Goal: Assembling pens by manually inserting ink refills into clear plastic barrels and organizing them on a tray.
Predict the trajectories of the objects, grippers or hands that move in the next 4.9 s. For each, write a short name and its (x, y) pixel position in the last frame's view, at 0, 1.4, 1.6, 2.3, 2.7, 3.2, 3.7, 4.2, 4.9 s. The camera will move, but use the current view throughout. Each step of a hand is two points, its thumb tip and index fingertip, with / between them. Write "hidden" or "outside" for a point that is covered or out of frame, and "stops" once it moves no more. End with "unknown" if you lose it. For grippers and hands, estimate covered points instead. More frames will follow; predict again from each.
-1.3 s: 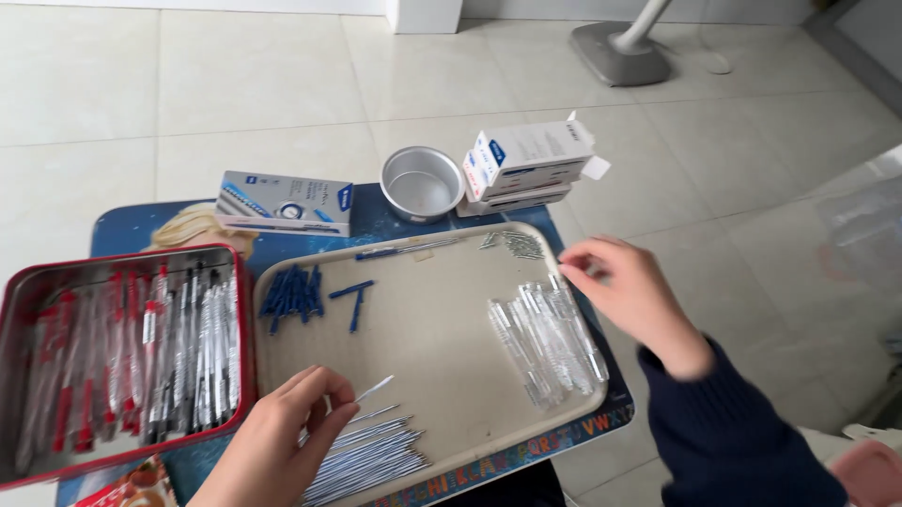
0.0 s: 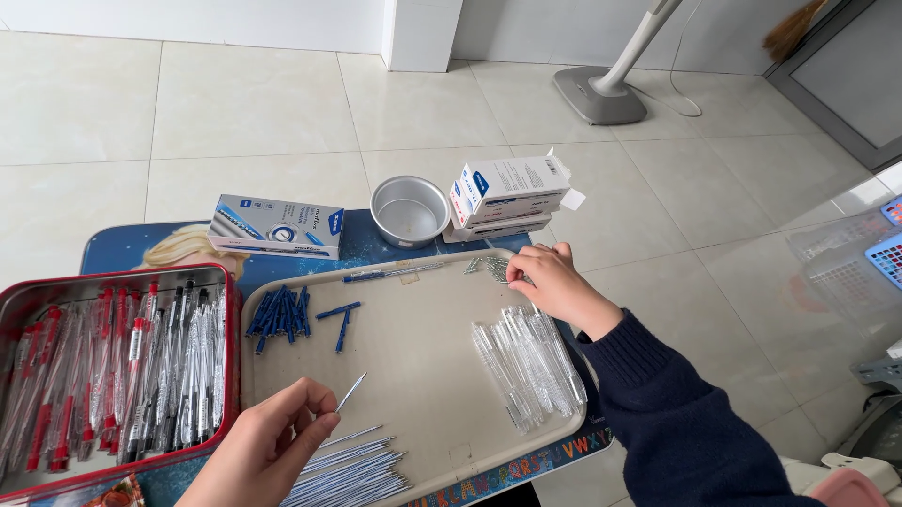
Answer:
blue ink refill: (338, 407) (470, 490) (471, 493) (467, 487) (448, 491) (427, 495) (422, 500) (412, 454) (442, 402)
small metal spring: hidden (497, 437) (499, 437) (487, 457) (467, 461) (448, 461) hidden hidden hidden
clear plastic pen barrel: hidden hidden hidden hidden (509, 379) (491, 412) (475, 411) (444, 420) (459, 394)
left hand: (334, 421)/(331, 429) outside/(495, 465) outside/(492, 462) outside/(479, 456) outside/(462, 462) outside/(442, 467) outside/(434, 481) (399, 486)/(408, 470) (320, 366)/(334, 361)
right hand: (511, 283)/(514, 286) (502, 426)/(497, 430) (505, 429)/(497, 431) (493, 454)/(472, 437) (495, 393)/(509, 397) (487, 410)/(488, 425) (475, 399)/(472, 414) (446, 416)/(445, 415) (460, 401)/(453, 391)

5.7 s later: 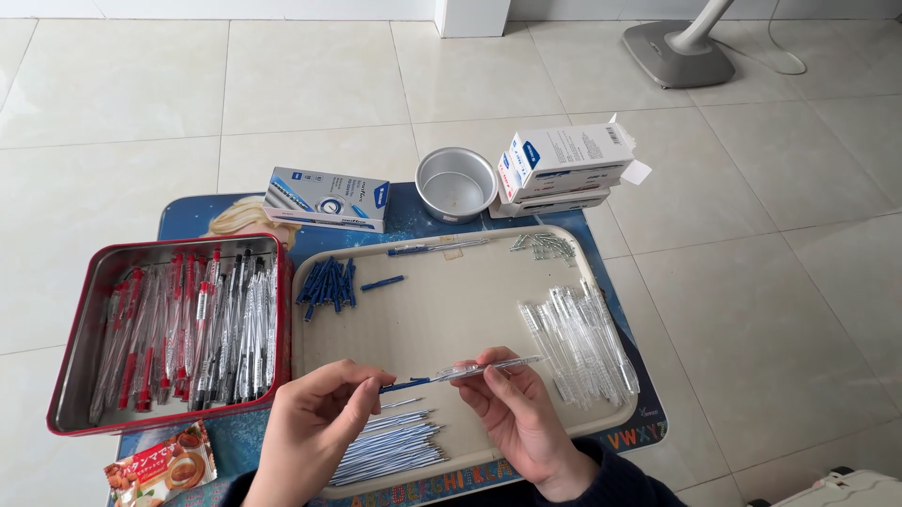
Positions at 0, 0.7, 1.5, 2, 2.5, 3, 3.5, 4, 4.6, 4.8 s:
clear plastic pen barrel: (486, 368) (481, 375) (482, 392) (483, 397) (479, 413) (480, 416) (481, 402) (447, 248) stops
blue pen plunger: (403, 384) (429, 384) (437, 417) (442, 422) (436, 441) (438, 448) (432, 420) hidden hidden hidden
left hand: (377, 382)/(394, 387) (407, 394)/(421, 385) (437, 443)/(435, 416) (427, 438)/(432, 423) (428, 466)/(433, 430) (423, 466)/(430, 424) (436, 451)/(433, 416) (404, 270)/(412, 279) (382, 303)/(388, 306) (355, 335)/(373, 333)
right hand: (488, 373)/(478, 362) (476, 383)/(470, 371) (459, 403)/(456, 395) (467, 414)/(453, 403) (462, 428)/(442, 419) (464, 433)/(447, 431) (458, 415)/(437, 395) (453, 412)/(442, 374) (473, 383)/(462, 366) (473, 381)/(465, 370)

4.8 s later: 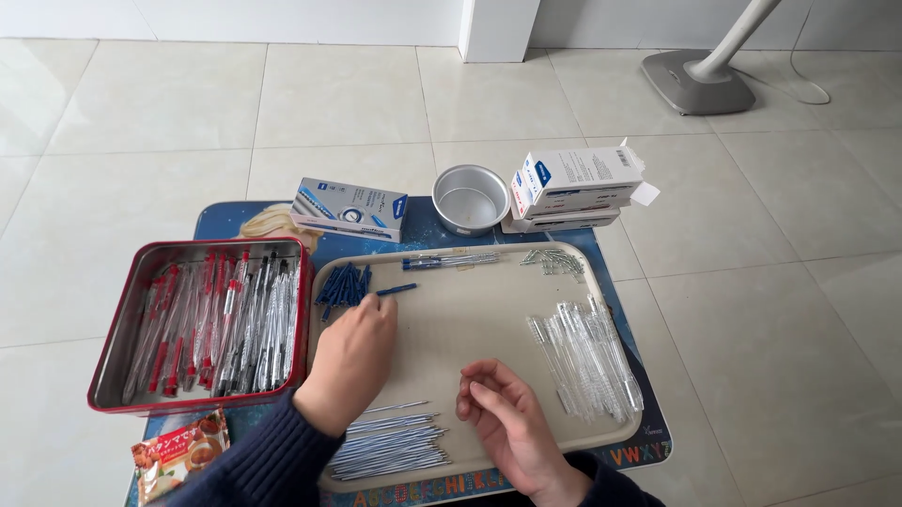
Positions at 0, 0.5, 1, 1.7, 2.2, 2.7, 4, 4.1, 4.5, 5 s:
blue ink refill: (386, 408) (402, 399) (404, 367) (411, 362) (451, 425) (477, 465) (445, 464) (440, 454) (433, 413) (454, 403)
small metal spring: hidden hidden hidden (570, 261) (530, 403) (505, 424) (466, 450) (459, 443) hidden hidden
clear plastic pen barrel: hidden hidden hidden hidden hidden hidden (514, 370) (504, 381) (480, 383) (478, 394)
left hand: (366, 338)/(383, 337) (398, 398)/(389, 398) (405, 368)/(394, 376) (410, 367)/(402, 371) (455, 434)/(472, 415) (471, 485)/(492, 439) (455, 472)/(453, 469) (447, 460)/(447, 456) (417, 426)/(418, 423) (458, 428)/(429, 407)
right hand: (474, 387)/(467, 376) (487, 417)/(480, 420) (584, 279)/(582, 279) (584, 268)/(568, 269) (529, 414)/(526, 429) (500, 428)/(496, 431) (517, 396)/(512, 385) (501, 390)/(496, 396) (489, 376)/(478, 376) (486, 388)/(478, 384)

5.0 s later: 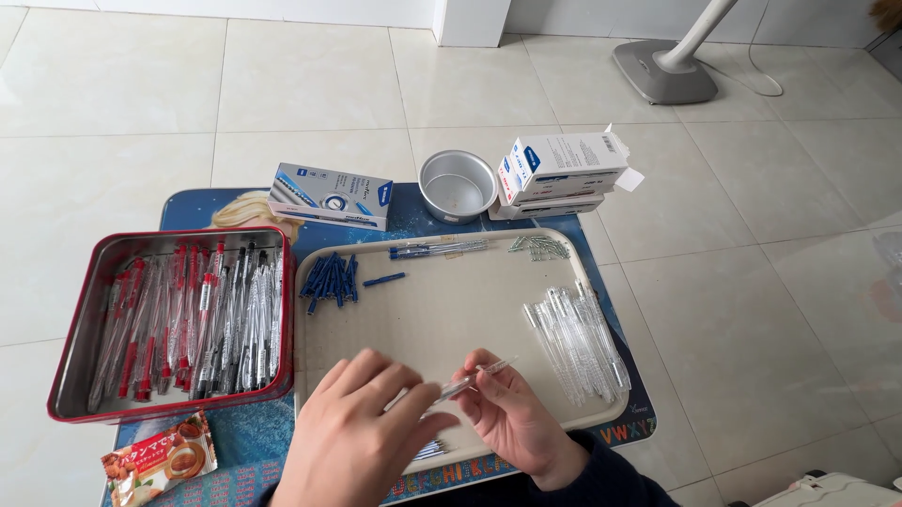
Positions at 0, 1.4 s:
blue ink refill: (451, 390) (468, 357)
clear plastic pen barrel: (472, 380) (489, 354)
blue pen plunger: (383, 279) (434, 361)
left hand: (459, 415)/(429, 396) (411, 367)/(416, 370)
right hand: (480, 374)/(472, 370) (490, 358)/(480, 346)

